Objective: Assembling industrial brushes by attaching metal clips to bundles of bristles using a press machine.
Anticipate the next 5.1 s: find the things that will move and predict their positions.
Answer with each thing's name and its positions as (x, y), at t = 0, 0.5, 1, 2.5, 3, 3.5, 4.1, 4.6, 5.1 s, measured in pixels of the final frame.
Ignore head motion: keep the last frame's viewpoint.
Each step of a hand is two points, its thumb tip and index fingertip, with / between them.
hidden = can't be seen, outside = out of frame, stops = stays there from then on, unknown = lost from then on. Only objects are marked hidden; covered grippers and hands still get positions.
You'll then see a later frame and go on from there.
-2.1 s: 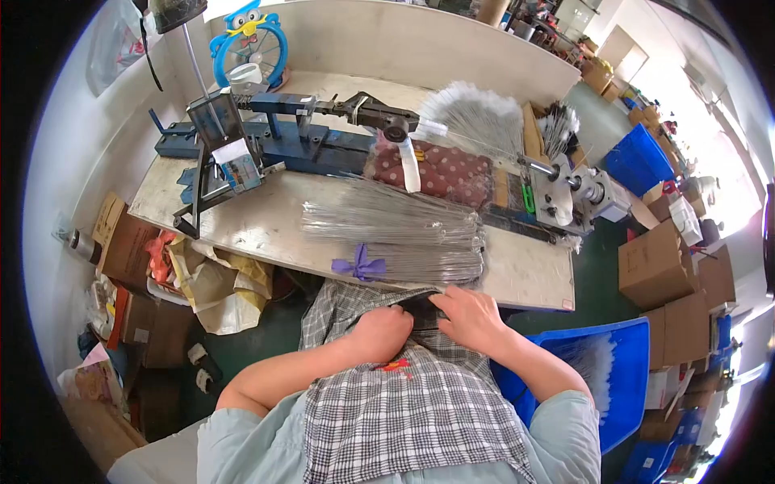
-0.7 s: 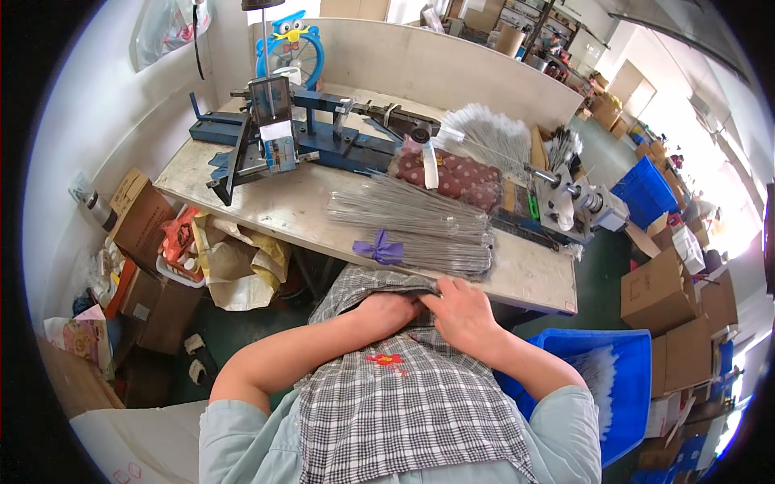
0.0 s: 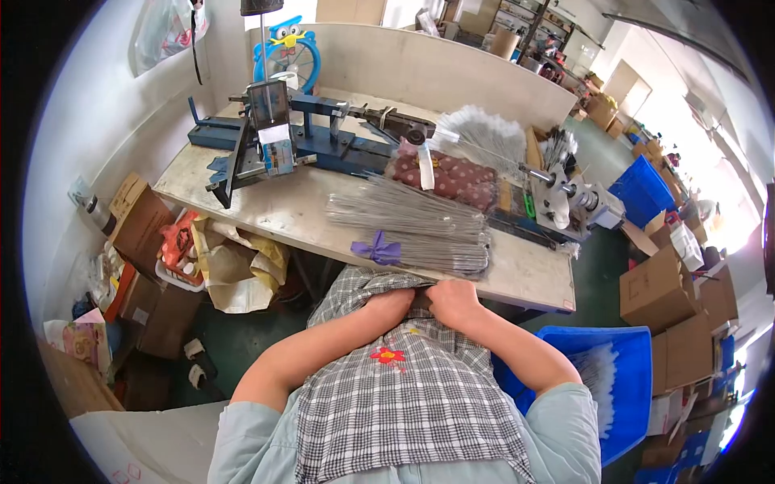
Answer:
small red-wrapped snack: hidden (415, 295) (369, 273) (322, 284) (298, 277) (287, 259) (295, 260) hidden hidden
left hand: (404, 304)/(407, 298) (407, 305)/(405, 301) (365, 282)/(370, 278) (310, 273)/(317, 276) (284, 271)/(296, 275) (267, 253)/(277, 259) (280, 262)/(285, 262) (270, 223)/(282, 206) (253, 233)/(264, 212)
right hand: (433, 307)/(437, 304) (456, 309)/(456, 308) (376, 274)/(374, 274) (337, 281)/(334, 273) (322, 282)/(316, 277) (313, 269)/(311, 259) (307, 262)/(303, 253) (329, 199)/(310, 179) (303, 216)/(287, 192)

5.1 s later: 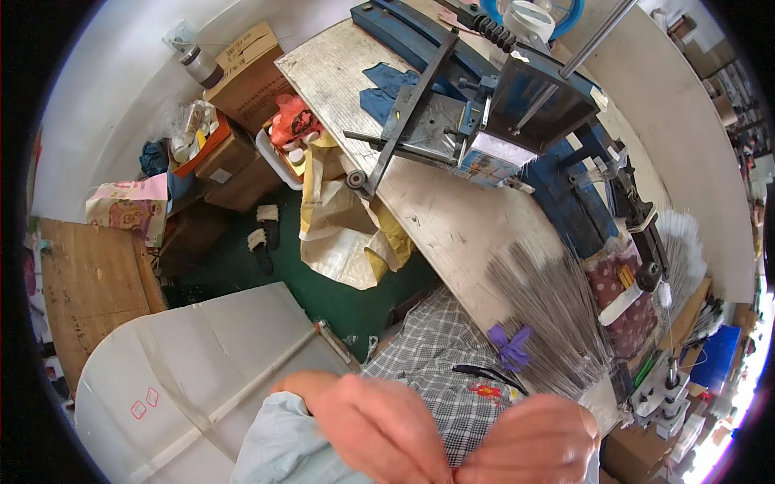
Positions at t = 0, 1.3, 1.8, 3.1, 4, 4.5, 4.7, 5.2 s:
twisted wire brush with white tip: (668, 322) (668, 322) (668, 322) (654, 338) hidden hidden hidden hidden
thin wire brush stem: hidden hidden hidden hidden (576, 319) (656, 319) (662, 328) (655, 337)
left hand: outside (429, 295)/(433, 287) (407, 217)/(372, 204) (525, 275)/(527, 266) (557, 348)/(570, 338) (606, 355)/(612, 341) (666, 323)/(662, 330) (666, 338)/(660, 339)
right hand: (461, 458)/(464, 447) (529, 366)/(533, 355) (582, 301)/(582, 289) (626, 349)/(635, 331) (593, 336)/(592, 337) (696, 356)/(698, 349) (674, 347)/(676, 340) (660, 359)/(666, 350)

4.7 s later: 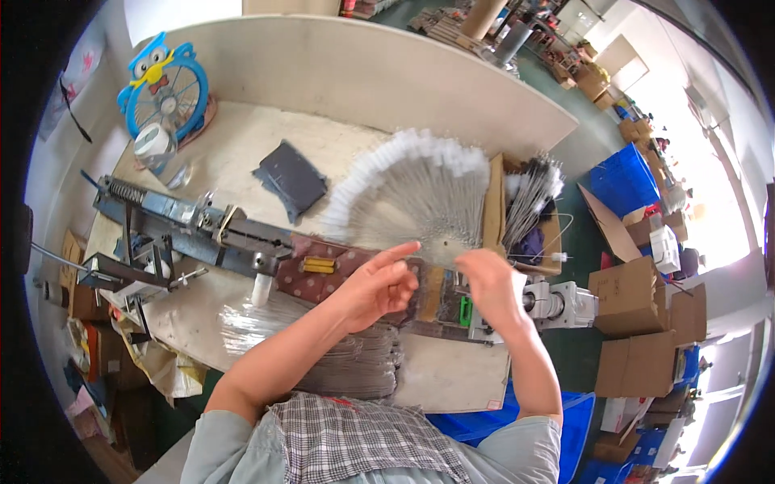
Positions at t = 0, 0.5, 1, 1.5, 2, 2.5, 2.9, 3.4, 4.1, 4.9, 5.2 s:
white clamp lever handle: (262, 289) (262, 289) (262, 289) (313, 294) (300, 286) (292, 292) (292, 292) (292, 292) (292, 292) hidden hidden
yellow brass bristle clip: (318, 265) (318, 265) (318, 265) (318, 265) (318, 265) (325, 263) (330, 276) (371, 258) (392, 280) (332, 262) (325, 261)
thin wire brush stem: (430, 264) (419, 282) (373, 273) stops
small tuft of white bristles: hidden hidden hidden hidden hidden hidden (194, 278) (284, 295) (350, 259) (322, 256) (317, 255)
left hand: (405, 267)/(422, 270) (422, 278)/(430, 279) (288, 282)/(320, 298) (321, 292)/(303, 305) (319, 286)/(311, 288) (194, 287)/(206, 291) (191, 279)/(203, 285) (273, 300)/(281, 303) (353, 270)/(359, 273) (306, 258)/(332, 264) (291, 257)/(319, 257)
right hand: (469, 268)/(462, 260) (454, 294)/(452, 282) (323, 263)/(323, 257) (315, 256)/(316, 252) (359, 299)/(352, 290) (330, 268)/(328, 254) (333, 285)/(340, 274) (386, 269)/(383, 254) (401, 284)/(399, 269) (339, 254)/(341, 253) (321, 269)/(326, 248)

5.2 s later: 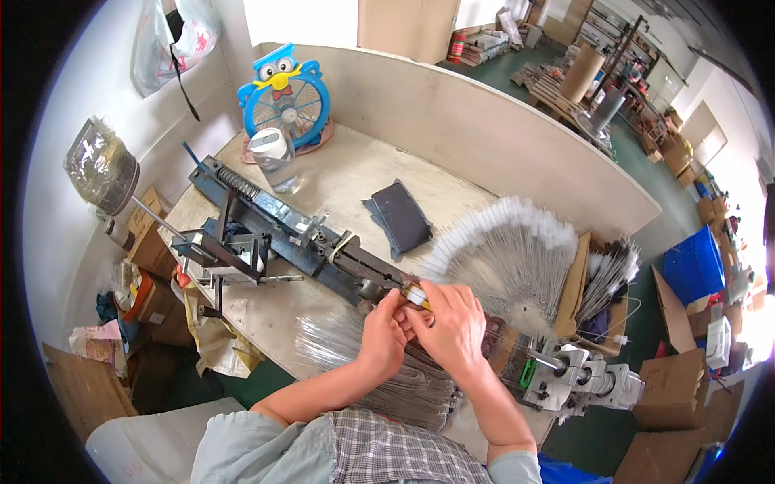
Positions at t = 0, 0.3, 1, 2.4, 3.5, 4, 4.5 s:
left hand: (391, 291)/(415, 297) (412, 299)/(421, 299) (411, 300)/(419, 292) (412, 299)/(419, 301) (416, 301)/(420, 294) (375, 288)/(413, 294) (403, 316)/(410, 304)
right hand: (416, 308)/(426, 291) (432, 309)/(436, 293) (425, 312)/(421, 291) (422, 322)/(429, 296) (424, 331)/(426, 308) (457, 320)/(459, 309) (466, 338)/(468, 329)

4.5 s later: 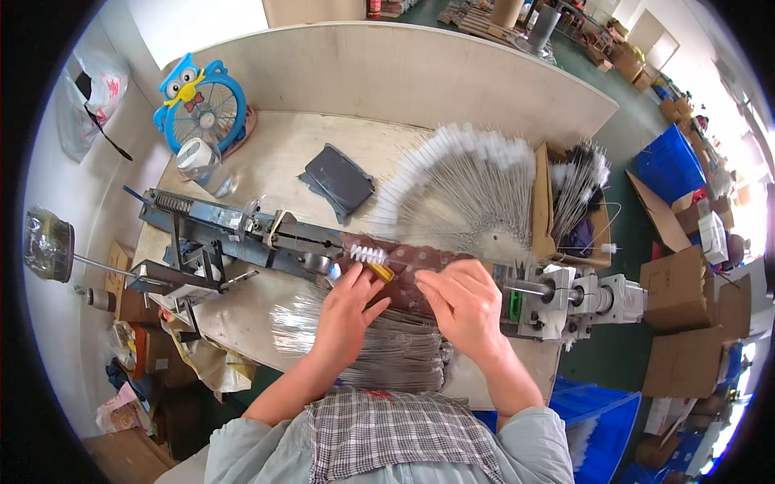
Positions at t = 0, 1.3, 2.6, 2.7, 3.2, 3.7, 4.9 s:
white clamp lever handle: (333, 275) (351, 292) (266, 273) (266, 273) (266, 273) (366, 295) (344, 294)
thin wire brush stem: (424, 272) (432, 273) (420, 243) hidden hidden hidden hidden
thin wire brush stem: hidden hidden (446, 265) (448, 265) (410, 269) (406, 269) (417, 271)
small tuft of white bristles: (368, 254) (368, 254) (380, 226) hidden hidden hidden hidden
left hand: (357, 282)/(364, 267) (364, 294)/(360, 290) (416, 239)/(419, 232) (420, 254)/(425, 242) (346, 307)/(366, 326) (339, 275)/(359, 300) (232, 287)/(244, 291)
right hand: (426, 288)/(424, 278) (446, 344)/(439, 336) (477, 283)/(478, 276) (469, 275)/(470, 268) (349, 260)/(354, 256) (357, 256)/(362, 254) (381, 283)/(385, 269)

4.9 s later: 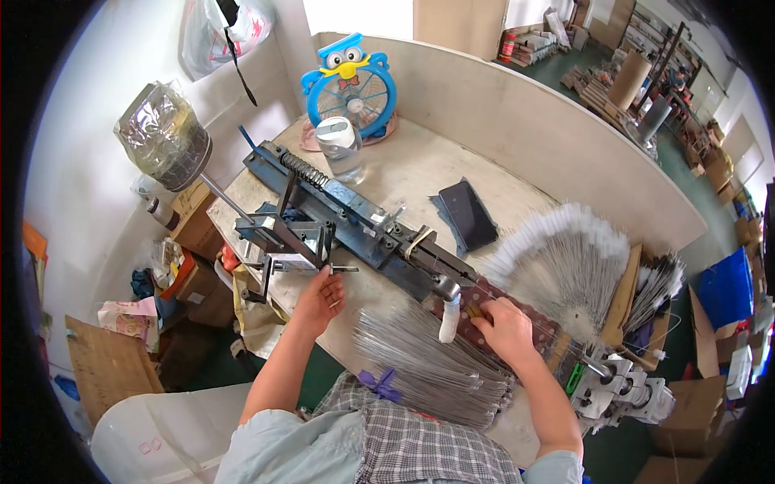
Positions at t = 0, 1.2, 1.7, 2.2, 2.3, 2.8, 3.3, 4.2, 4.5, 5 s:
yellow brass bristle clip: (477, 313) (536, 338) (496, 295) (494, 298) (487, 300) hidden hidden hidden hidden hidden
small tuft of white bristles: (329, 269) (519, 314) (484, 294) (479, 291) (475, 290) (479, 291) (483, 294) stops
left hand: (326, 270)/(336, 278) (514, 321)/(518, 323) (480, 301)/(486, 306) (460, 286)/(479, 292) (456, 288)/(475, 292) (479, 299)/(482, 295) (479, 299)/(486, 292) (478, 298)/(480, 297) (478, 298)/(480, 297) (444, 282)/(476, 294)
right hand: (475, 320)/(482, 309) (544, 338)/(546, 326) (501, 298)/(506, 290) (490, 301)/(497, 290) (479, 305)/(490, 286) (494, 310)/(496, 295) (496, 313)/(499, 294) (496, 313)/(502, 298) (495, 312)/(501, 297) (510, 323)/(513, 314)

